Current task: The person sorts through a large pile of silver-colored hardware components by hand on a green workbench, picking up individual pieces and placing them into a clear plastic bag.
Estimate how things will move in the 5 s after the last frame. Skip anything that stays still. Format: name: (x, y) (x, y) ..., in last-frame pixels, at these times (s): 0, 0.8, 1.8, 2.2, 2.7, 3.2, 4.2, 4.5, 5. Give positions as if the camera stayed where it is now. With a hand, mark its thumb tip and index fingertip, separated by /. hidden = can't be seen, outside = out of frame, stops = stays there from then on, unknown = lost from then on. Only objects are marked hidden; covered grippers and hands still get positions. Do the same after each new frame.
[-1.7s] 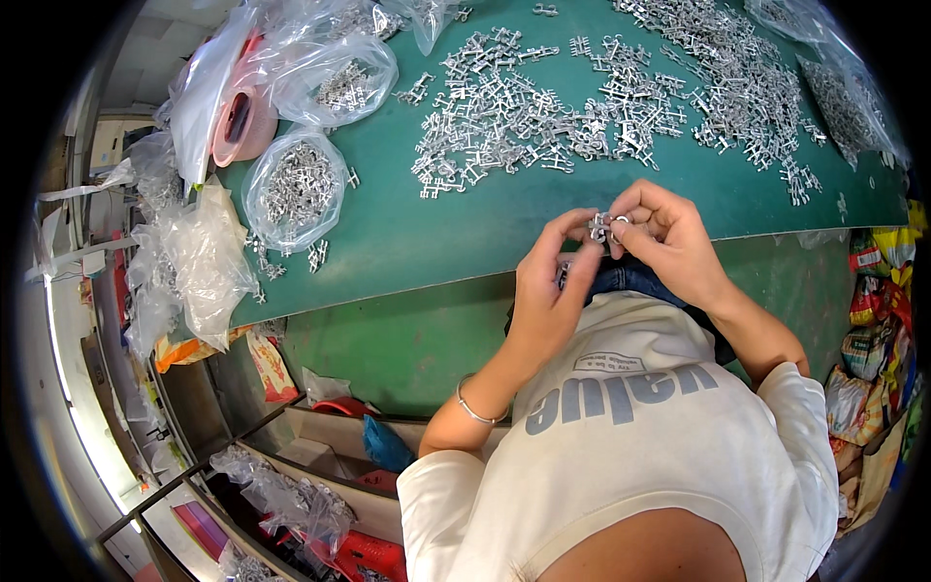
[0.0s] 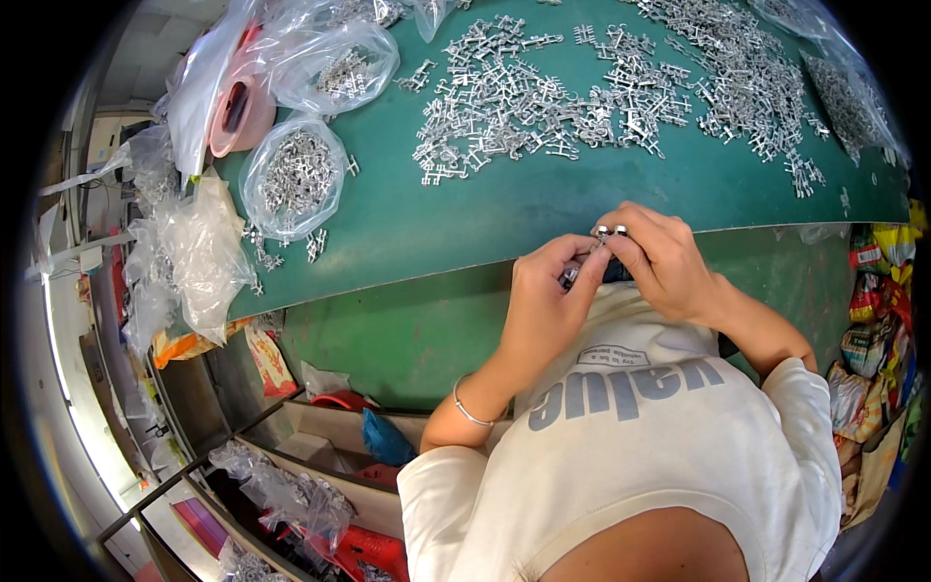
handful of silver metal clips: (569, 275) hidden hidden hidden hidden hidden (482, 147) (473, 159) (460, 157)
silver metal hook clip: (607, 233) (600, 223) (610, 215) (603, 184) (493, 187) hidden hidden hidden hidden
left hand: (597, 251)/(599, 256) (608, 229)/(601, 253) (596, 228)/(591, 238) (595, 195)/(599, 207) (484, 208)/(483, 198) (433, 216)/(410, 201) (492, 136)/(482, 129) (504, 144)/(498, 141) (487, 131)/(484, 120)
right hand: (608, 237)/(607, 229) (608, 204)/(616, 223) (608, 192)/(611, 234) (598, 162)/(610, 193) (516, 170)/(531, 164) (507, 152)/(509, 158) (565, 80)/(552, 87) (530, 120)/(519, 112) (534, 94)/(520, 81)

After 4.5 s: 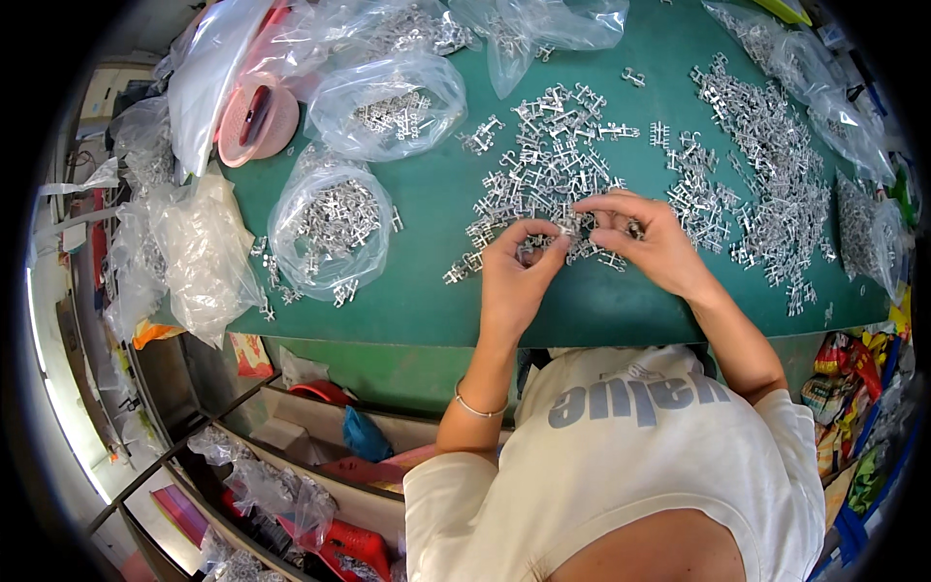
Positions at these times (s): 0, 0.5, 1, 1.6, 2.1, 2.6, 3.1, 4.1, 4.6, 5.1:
handful of silver metal clips: (529, 250) (524, 257) (541, 267) (551, 267) (555, 286) (559, 284) (558, 293) (555, 295) stops
left hand: (562, 243)/(557, 238) (556, 238)/(552, 220) (533, 254)/(546, 235) (537, 236)/(569, 228) (555, 250)/(572, 234) (567, 267)/(574, 242) (559, 256)/(577, 245) (563, 260)/(575, 242) (556, 262)/(569, 244) (556, 266)/(568, 247)
right hand: (596, 233)/(586, 219) (608, 212)/(597, 191) (618, 212)/(592, 182) (623, 197)/(607, 181) (599, 233)/(592, 215) (580, 189)/(585, 181) (591, 193)/(593, 188) (553, 197)/(571, 186) (550, 190)/(562, 183) (555, 185)/(562, 171)

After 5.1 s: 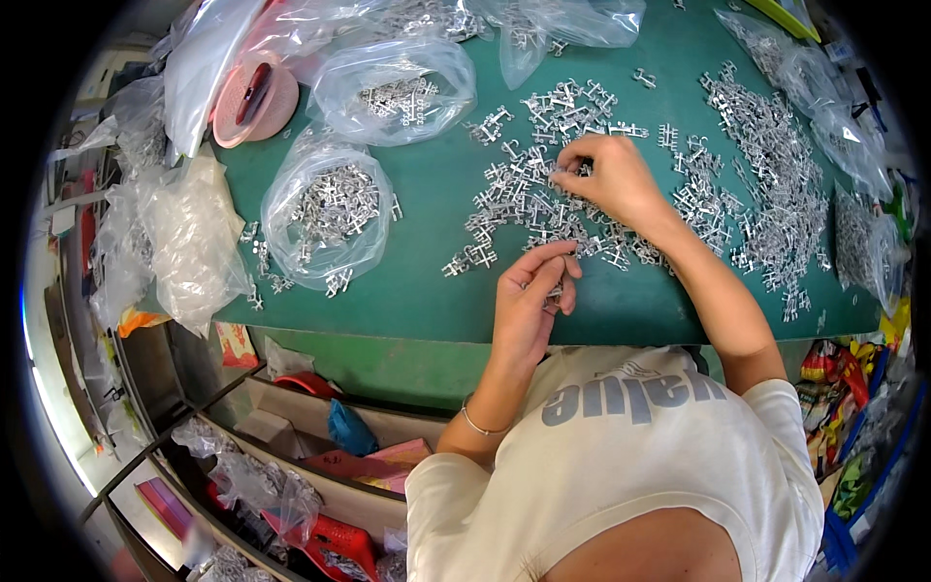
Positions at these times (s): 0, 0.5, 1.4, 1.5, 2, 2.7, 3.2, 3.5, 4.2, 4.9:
handful of silver metal clips: (553, 295) (555, 284) (559, 279) (561, 279) (561, 280) (581, 308) (582, 316) (583, 312) (601, 302) (597, 292)
left hand: (560, 263)/(573, 243) (558, 249)/(565, 228) (560, 243)/(570, 228) (562, 245)/(573, 228) (551, 231)/(577, 226) (586, 274)/(605, 271) (603, 283)/(611, 263) (604, 277)/(615, 263) (608, 261)/(619, 246) (593, 263)/(613, 257)
right hand: (561, 180)/(568, 167) (609, 177)/(604, 174) (576, 187)/(581, 175) (569, 191)/(578, 185) (597, 250)/(594, 241) (676, 161)/(673, 166) (655, 190)/(660, 182) (696, 186)/(695, 191) (645, 257)/(644, 252) (639, 198)/(632, 185)

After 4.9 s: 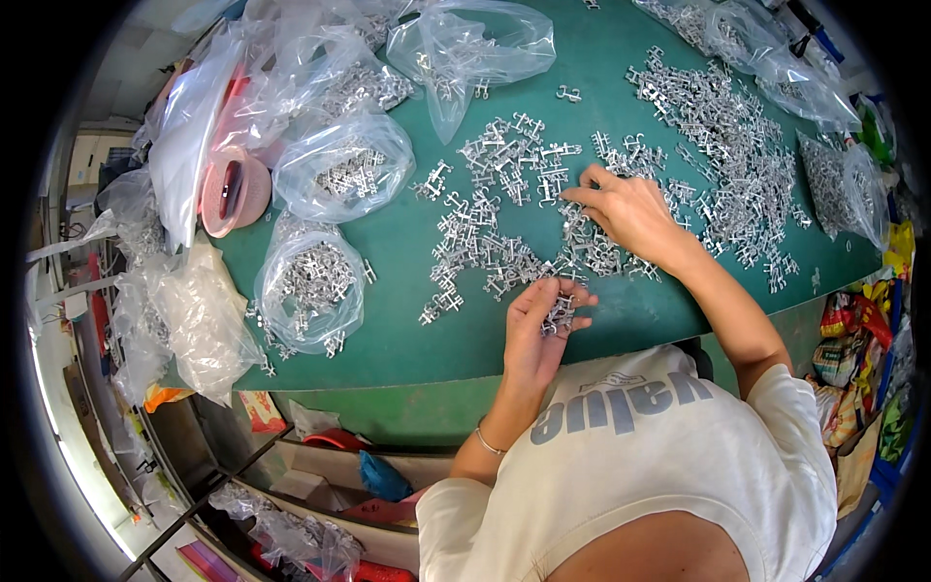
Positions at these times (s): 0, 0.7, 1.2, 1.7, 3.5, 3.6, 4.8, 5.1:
right hand: (589, 212)/(579, 202) (600, 211)/(603, 222) (593, 216)/(595, 206) (597, 199)/(585, 205) (566, 208)/(559, 195) (567, 210)/(561, 198) (587, 228)/(593, 220) (581, 225)/(589, 224)

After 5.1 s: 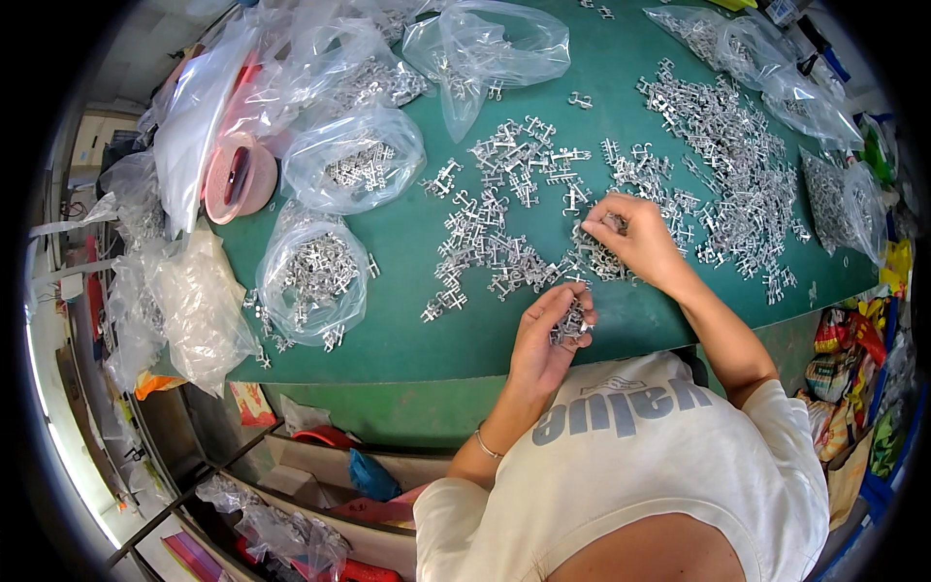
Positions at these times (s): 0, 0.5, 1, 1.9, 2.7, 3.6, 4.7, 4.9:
handful of silver metal clips: (570, 322) (569, 320) (568, 314) (575, 317) (573, 305) (569, 296) (548, 307) (526, 341)
small silver metal clip: hidden hidden hidden hidden hidden hidden (574, 286) (531, 288)
left hand: (564, 293)/(579, 284) (563, 292)/(579, 284) (567, 287)/(581, 279) (564, 284)/(584, 293) (536, 278)/(583, 262) (545, 274)/(571, 252) (522, 289)/(542, 262) (501, 321)/(521, 309)
right hand: (586, 230)/(594, 229) (597, 196)/(604, 202) (550, 97)/(549, 93) (603, 230)/(589, 226) (612, 239)/(599, 239) (605, 289)/(597, 280) (589, 291)/(579, 276) (544, 288)/(533, 276)

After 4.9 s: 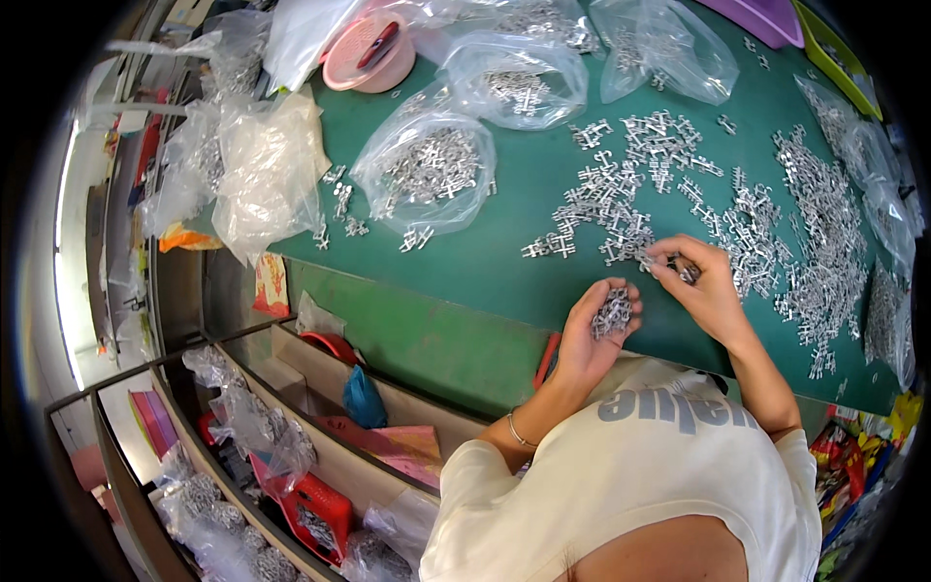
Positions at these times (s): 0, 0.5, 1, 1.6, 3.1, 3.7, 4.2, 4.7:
handful of silver metal clips: (611, 313) (563, 342) (593, 309) (615, 304) (620, 319) (633, 313) (635, 330) (627, 307)
small silver metal clip: (647, 262) (452, 254) stops
silver metal hook clip: hidden hidden hidden (677, 225) (667, 298) (660, 298) (661, 298) (660, 284)
left hand: (596, 284)/(618, 281) (547, 307)/(565, 320) (581, 283)/(597, 278) (597, 259)/(615, 287) (629, 288)/(636, 278) (661, 308)/(658, 300) (657, 310)/(660, 317) (656, 300)/(658, 296)
right hand: (652, 269)/(647, 253) (478, 248)/(473, 240) (667, 219)/(662, 202) (680, 232)/(687, 217) (671, 306)/(673, 293) (676, 304)/(672, 297) (677, 303)/(677, 296) (674, 303)/(677, 288)

